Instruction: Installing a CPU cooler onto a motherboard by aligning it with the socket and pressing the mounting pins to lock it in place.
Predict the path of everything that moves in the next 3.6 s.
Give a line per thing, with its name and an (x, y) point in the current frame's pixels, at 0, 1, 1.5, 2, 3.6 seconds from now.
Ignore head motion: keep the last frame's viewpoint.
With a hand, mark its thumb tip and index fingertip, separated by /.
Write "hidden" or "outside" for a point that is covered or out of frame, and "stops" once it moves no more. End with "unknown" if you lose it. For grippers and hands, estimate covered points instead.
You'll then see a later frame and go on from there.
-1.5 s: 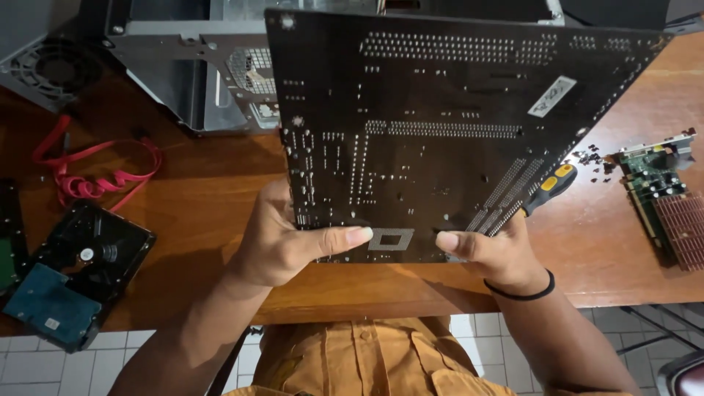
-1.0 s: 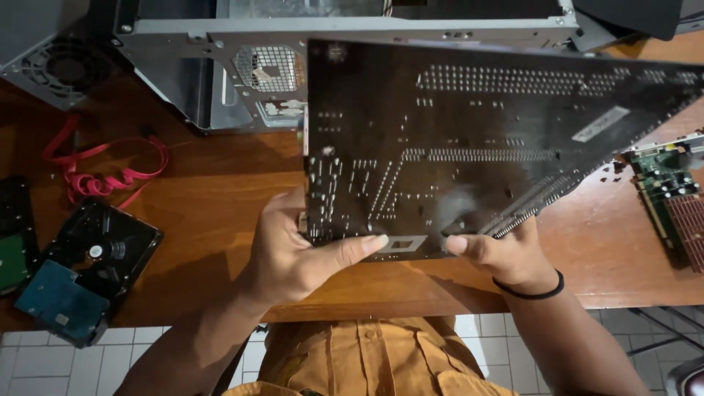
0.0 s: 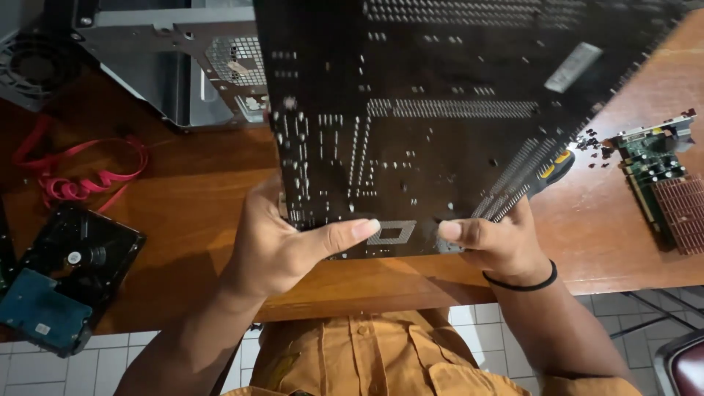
black motherboard with CPU cooler: (429, 116) (382, 101) (382, 103) (395, 96) (456, 106)
left hand: (371, 224)/(358, 220) (353, 186)/(343, 166) (352, 184)/(341, 156) (347, 182)/(337, 159) (328, 212)/(319, 214)
right hand: (443, 226)/(449, 177) (443, 192)/(439, 195) (427, 208)/(420, 180) (422, 200)/(421, 165) (455, 182)/(460, 210)

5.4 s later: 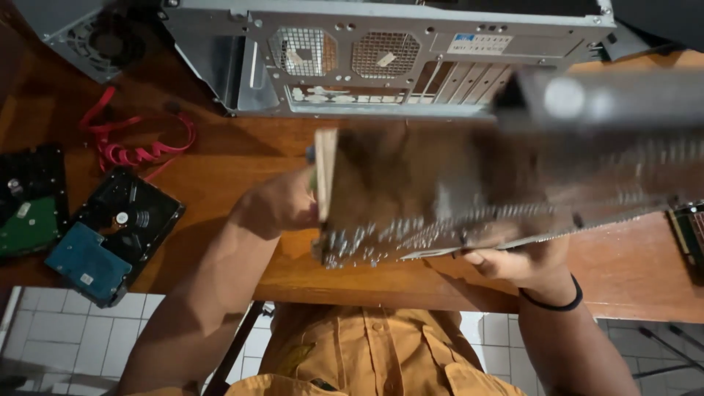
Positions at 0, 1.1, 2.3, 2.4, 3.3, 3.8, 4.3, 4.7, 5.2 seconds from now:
black motherboard with CPU cooler: (495, 176) (487, 131) (460, 115) (458, 110) (454, 107) (482, 125) (458, 84) (509, 79) (527, 85)
left hand: (349, 231)/(366, 209) (332, 197)/(353, 188) (397, 191)/(392, 164) (394, 190)/(388, 165) (397, 174)/(387, 146) (397, 191)/(392, 164) (377, 181)/(375, 162) (371, 171)/(362, 181) (351, 174)/(355, 181)
right hand: (477, 235)/(468, 254) (462, 242)/(504, 218) (462, 204)/(478, 158) (465, 205)/(482, 158) (462, 190)/(471, 163) (463, 197)/(482, 182) (474, 177)/(491, 184) (502, 172)/(510, 142) (514, 179)/(530, 148)

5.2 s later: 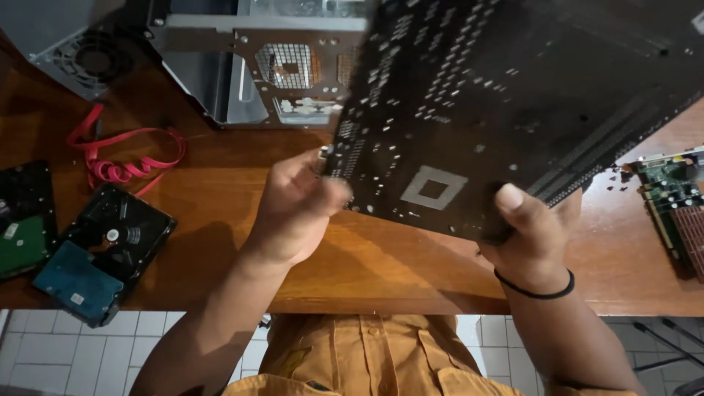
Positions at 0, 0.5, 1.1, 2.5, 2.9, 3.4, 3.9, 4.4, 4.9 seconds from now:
black motherboard with CPU cooler: (506, 93) (540, 97) (520, 120) (422, 201) (425, 206) (443, 229) (450, 244) (454, 245) (464, 239)
left hand: (342, 184)/(346, 190) (377, 190)/(384, 168) (423, 209)/(362, 125) (382, 211)/(418, 103) (389, 211)/(410, 151) (396, 245)/(426, 160) (399, 241)/(421, 191) (399, 239)/(425, 181) (419, 223)/(427, 185)
right hand: (500, 183)/(514, 153) (522, 186)/(517, 132) (468, 209)/(476, 159) (457, 230)/(481, 114) (450, 223)/(473, 151) (481, 192)/(479, 209) (448, 218)/(480, 209) (468, 212)/(479, 216) (449, 208)/(533, 220)

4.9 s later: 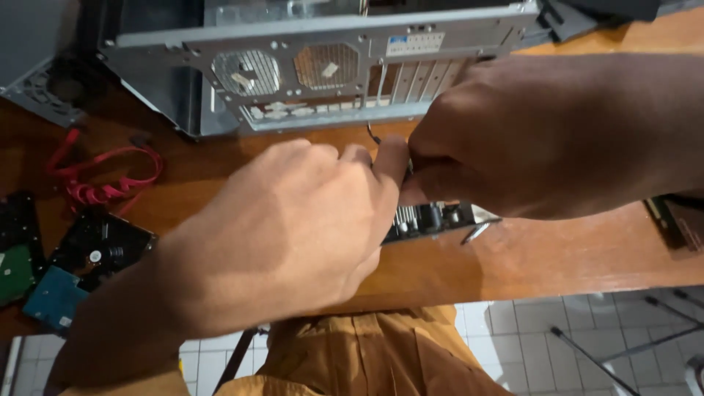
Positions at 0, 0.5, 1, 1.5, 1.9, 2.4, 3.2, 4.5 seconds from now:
black motherboard with CPU cooler: (418, 223) (391, 213) (381, 218) (372, 201) (381, 205) (363, 194) (371, 194) (383, 195)
left hand: (370, 210)/(380, 172) (341, 236)/(352, 163) (333, 221)/(354, 153) (351, 212)/(338, 151) (355, 228)/(335, 170) (261, 224)/(271, 100) (327, 204)/(315, 146) (350, 216)/(287, 106)
right hand: (402, 193)/(485, 197) (468, 165)/(432, 172) (418, 190)/(403, 186) (445, 219)/(413, 138) (401, 230)/(402, 158) (420, 200)/(431, 141) (429, 209)/(445, 145) (311, 176)/(324, 178)

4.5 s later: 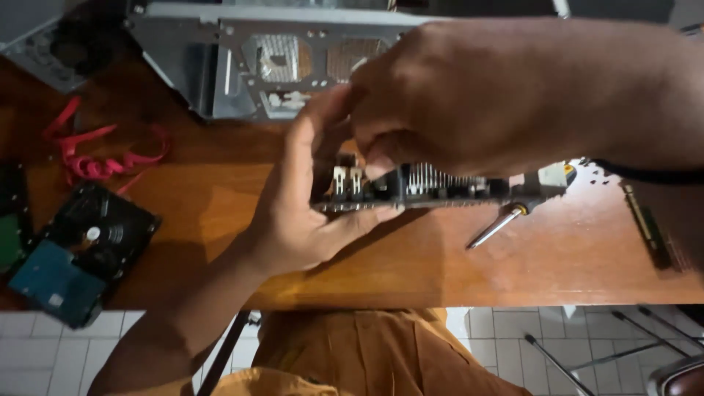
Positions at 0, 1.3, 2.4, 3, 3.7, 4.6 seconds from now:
black motherboard with CPU cooler: (429, 192) (453, 210) (405, 162) (424, 165) (432, 202) (377, 227)
left hand: (390, 211)/(342, 93) (426, 220)/(377, 130) (383, 188)/(379, 165) (380, 202)/(357, 182) (375, 194)/(375, 172) (389, 242)/(391, 235)
right hand: (360, 168)/(367, 171) (404, 176)/(413, 197) (458, 155)/(464, 73) (484, 187)/(495, 82) (477, 197)/(505, 130) (409, 245)/(396, 232)

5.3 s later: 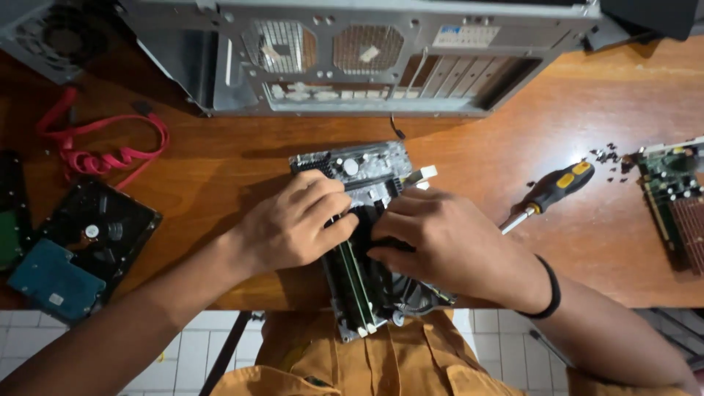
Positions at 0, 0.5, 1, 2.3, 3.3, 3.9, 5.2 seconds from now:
black motherboard with CPU cooler: (368, 231) (379, 209) (388, 201) (397, 193) (391, 197) (398, 199) (367, 172)
left hand: (350, 206)/(351, 214) (323, 224)/(311, 186) (373, 237)/(368, 212) (398, 240)/(367, 208) (391, 243)/(365, 211) (387, 238)/(363, 206) (360, 274)/(304, 194)
right hand: (369, 254)/(381, 243) (385, 226)/(400, 216) (393, 224)/(394, 211) (388, 215)/(415, 219) (380, 210)/(411, 213) (373, 200)/(399, 208) (403, 281)/(452, 207)

